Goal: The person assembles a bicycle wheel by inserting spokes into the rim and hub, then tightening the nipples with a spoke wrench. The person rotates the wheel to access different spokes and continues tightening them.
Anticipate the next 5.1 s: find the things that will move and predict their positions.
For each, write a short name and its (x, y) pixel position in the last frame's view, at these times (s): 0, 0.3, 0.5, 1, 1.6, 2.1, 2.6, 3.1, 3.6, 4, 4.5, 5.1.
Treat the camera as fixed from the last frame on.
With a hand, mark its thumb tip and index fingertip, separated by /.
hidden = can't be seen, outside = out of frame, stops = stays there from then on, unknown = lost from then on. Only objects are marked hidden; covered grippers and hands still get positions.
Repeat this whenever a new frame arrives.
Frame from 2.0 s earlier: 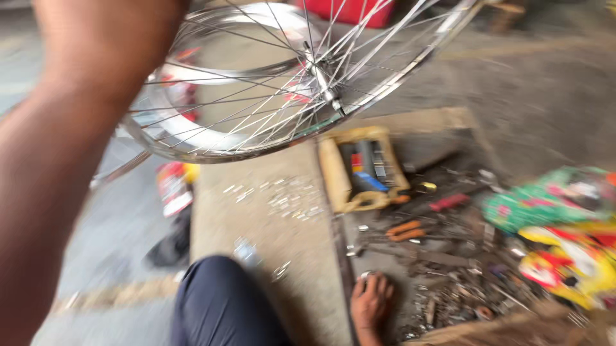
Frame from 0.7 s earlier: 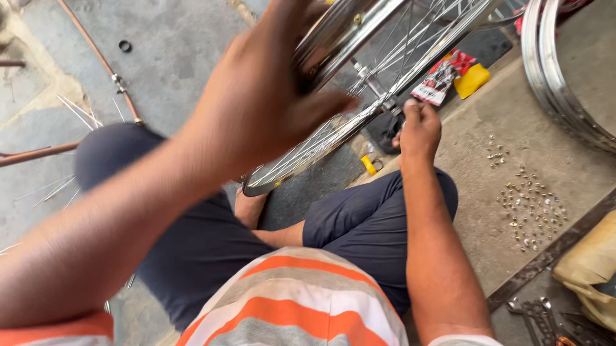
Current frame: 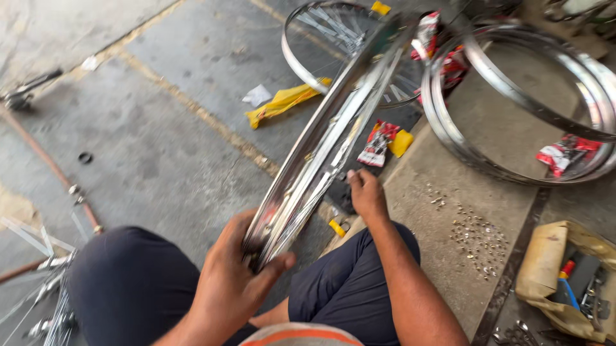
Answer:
chrome spoked bicycle wheel: (329, 154) (310, 174) (297, 171) (293, 164) (302, 171) (312, 161) (292, 191) (281, 184) (262, 168) (260, 162) (257, 160) (251, 163)
round metal spoke wrench: hidden hidden hidden hidden hidden hidden (357, 196) (311, 180) (264, 170) (254, 176) (242, 183) (275, 189)
left hand: (293, 259)/(268, 219) (298, 232)/(265, 168) (303, 197)/(260, 130) (267, 290)/(237, 242) (289, 265)/(256, 194) (296, 257)/(278, 183) (259, 254)/(267, 174) (232, 251)/(230, 172) (215, 249)/(208, 171) (218, 247)/(211, 169) (220, 247)/(212, 171) (231, 256)/(221, 192)
right hand: (350, 173)/(352, 183) (342, 182)/(344, 193) (338, 175)/(342, 186) (337, 170)/(344, 182) (347, 169)/(345, 187) (351, 173)/(350, 193) (360, 194)/(358, 183) (303, 196)/(311, 182) (258, 186)/(265, 170) (255, 186)/(261, 168) (240, 191)/(249, 171) (258, 184)/(265, 164)

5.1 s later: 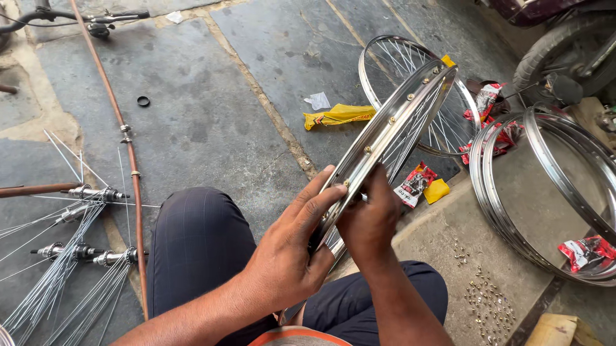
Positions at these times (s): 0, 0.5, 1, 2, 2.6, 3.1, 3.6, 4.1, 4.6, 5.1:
chrome spoked bicycle wheel: (373, 168) (378, 166) (383, 163) (391, 171) (395, 176) (402, 171) (398, 167) (393, 162) (391, 173) (381, 170)
round metal spoke wrench: (358, 196) (360, 204) (363, 213) (372, 222) (386, 215) (379, 213) (373, 210) (366, 208) (366, 198) (367, 198)
left hand: (318, 247)/(339, 185) (319, 251)/(338, 191) (321, 261)/(343, 202) (329, 263)/(353, 207) (342, 261)/(342, 177) (346, 264)/(342, 176) (350, 260)/(340, 178) (324, 264)/(343, 210) (340, 244)/(354, 191) (330, 239)/(343, 190)
right hand: (341, 185)/(358, 169) (341, 189)/(349, 167) (341, 205)/(352, 184) (361, 221)/(379, 203) (364, 191)/(392, 180) (368, 187)/(397, 176) (385, 201)/(389, 182) (357, 205)/(354, 193) (342, 189)/(359, 168) (357, 196)/(355, 179)

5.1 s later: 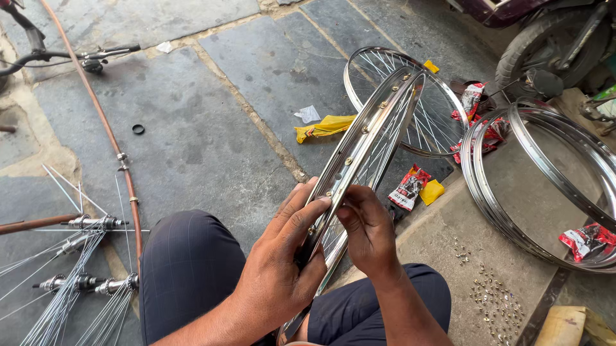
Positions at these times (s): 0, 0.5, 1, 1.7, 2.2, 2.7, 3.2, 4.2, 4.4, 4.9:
round metal spoke wrench: (351, 206) (352, 207) (352, 207) (337, 211) (341, 218) (341, 223) (340, 229) (348, 232) (349, 234) (350, 240)
left hand: (315, 250)/(324, 200) (318, 253)/(327, 199) (320, 278)/(311, 225) (305, 267)/(316, 204) (309, 269)/(320, 208) (310, 266)/(317, 208) (308, 271)/(321, 218) (311, 274)/(329, 221) stops
right hand: (340, 205)/(337, 188) (333, 208)/(333, 187) (338, 212)/(348, 198) (337, 202)/(326, 197) (320, 207)/(337, 187) (319, 206)/(329, 192) (322, 218)/(327, 197) (339, 234)/(355, 213) (331, 213)/(342, 195) (326, 228)/(340, 202)

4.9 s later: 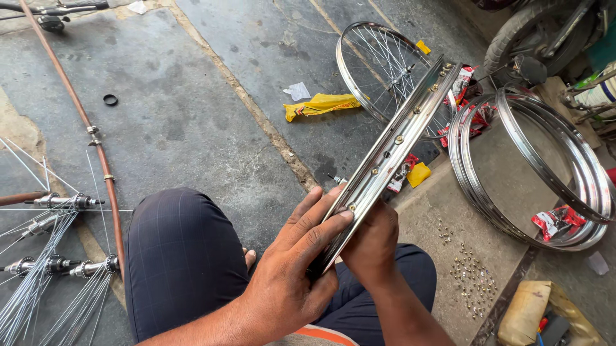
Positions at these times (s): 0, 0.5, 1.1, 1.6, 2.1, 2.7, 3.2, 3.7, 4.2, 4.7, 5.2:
chrome spoked bicycle wheel: (385, 168) (388, 168) (392, 168) (391, 170) (392, 170) (383, 172) (371, 162) (369, 158) (368, 153) (368, 154) (370, 158)
round metal spoke wrench: (359, 232) (360, 237) (369, 227) (367, 231) (365, 234) hidden hidden hidden (343, 207) (345, 208) hidden
left hand: (323, 271)/(347, 215) (326, 273)/(348, 217) (328, 275)/(350, 220) (328, 276)/(351, 220) (334, 273)/(349, 218) (316, 277)/(338, 218) (307, 251)/(326, 198) (309, 250)/(327, 193) (311, 249)/(328, 193) (314, 250)/(328, 196) (305, 245)/(318, 188)
right hand: (332, 218)/(349, 193) (341, 225)/(352, 204) (352, 226)/(369, 204) (359, 234)/(368, 200) (335, 223)/(355, 217) (351, 218)/(344, 208) (322, 211)/(333, 181) (336, 212)/(348, 188) (329, 209)/(341, 181) (332, 210)/(341, 193) (334, 186)/(328, 174)

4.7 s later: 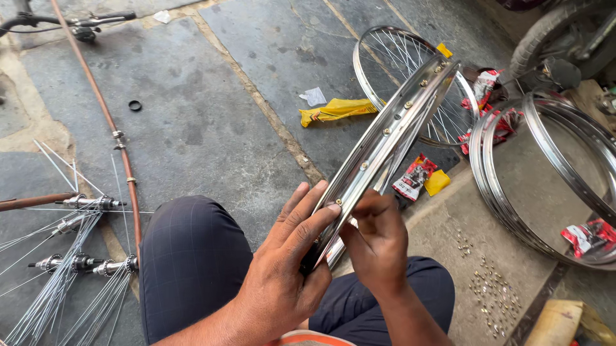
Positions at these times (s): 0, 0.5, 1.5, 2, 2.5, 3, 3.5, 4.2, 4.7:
left hand: (319, 264)/(334, 210) (311, 258)/(324, 202) (310, 256)/(326, 202) (313, 264)/(330, 208) (318, 267)/(329, 211) (320, 270)/(302, 195) (321, 273)/(309, 201) (320, 269)/(300, 196) (320, 269)/(306, 200)
right hand: (339, 223)/(348, 206) (341, 198)/(336, 185) (341, 204)/(339, 193) (338, 224)/(347, 197) (341, 228)/(349, 201) (347, 234)/(354, 208) (336, 236)/(341, 205) (351, 208)/(345, 198) (328, 212)/(333, 192)

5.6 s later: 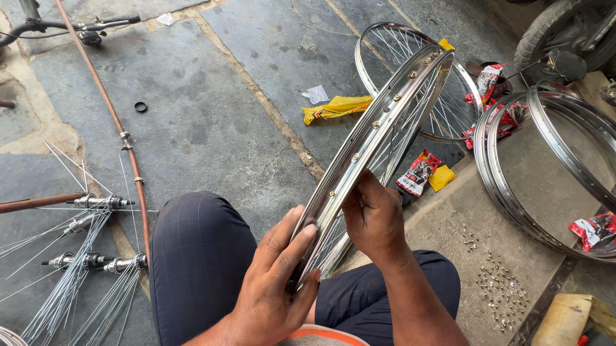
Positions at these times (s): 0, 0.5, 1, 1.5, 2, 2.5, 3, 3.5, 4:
chrome spoked bicycle wheel: (371, 171) (370, 172) (369, 172) (366, 173) (357, 165) (359, 167) (359, 160) (357, 165) (361, 165)
round metal spoke wrench: hidden hidden hidden (347, 202) (344, 205) (350, 211) (350, 208) (355, 213) (356, 213)
left hand: (316, 272)/(314, 224) (300, 273)/(308, 225) (309, 265)/(318, 210) (314, 247)/(324, 195) (311, 249)/(321, 194) (313, 252)/(324, 200) (317, 254)/(324, 203) (320, 256)/(328, 205) (323, 257)/(332, 207)
right hand: (342, 187)/(342, 176) (345, 177)/(342, 173) (342, 203)/(333, 193) (329, 198)/(336, 182) (327, 209)/(336, 187) (333, 214)/(350, 185) (335, 210)/(351, 190) (334, 202)/(358, 180) (342, 218)/(353, 201)

